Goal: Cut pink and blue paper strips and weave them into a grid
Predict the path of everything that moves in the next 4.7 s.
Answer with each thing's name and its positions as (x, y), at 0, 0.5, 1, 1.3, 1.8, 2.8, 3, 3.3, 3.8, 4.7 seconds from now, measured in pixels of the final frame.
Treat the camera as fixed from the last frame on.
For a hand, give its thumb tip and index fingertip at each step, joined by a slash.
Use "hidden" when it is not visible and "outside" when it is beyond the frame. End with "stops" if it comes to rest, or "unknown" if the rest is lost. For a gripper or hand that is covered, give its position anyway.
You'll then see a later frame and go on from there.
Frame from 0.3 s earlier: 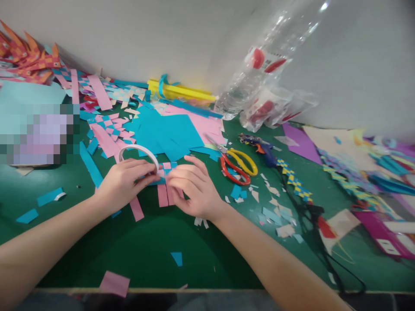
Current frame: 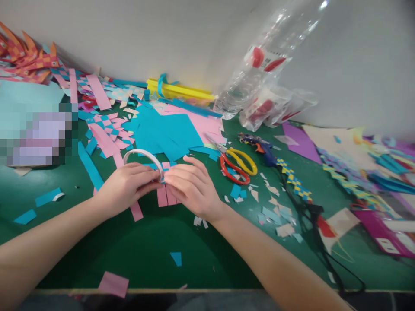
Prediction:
white tape roll: (143, 167) (154, 166) (154, 167) (154, 170) (149, 169) (127, 132) stops
small piece of white tape: hidden hidden hidden hidden (168, 201) (167, 188) (167, 188) (167, 179) (162, 180) (180, 165)
left hand: (163, 184)/(161, 181) (162, 185)/(162, 185) (163, 189)/(162, 187) (162, 186)/(159, 193) (155, 178)/(150, 189) (150, 172)/(161, 173) (152, 176)/(164, 176) (160, 184)/(166, 176) (160, 179)/(161, 180) (162, 189)/(165, 190)
right hand: (172, 186)/(163, 185) (169, 187)/(163, 191) (166, 186)/(166, 189) (174, 186)/(165, 191) (167, 202)/(162, 210) (168, 186)/(170, 191) (168, 185)/(175, 191) (169, 180)/(169, 184) (163, 190)/(164, 187) (183, 170)/(180, 170)

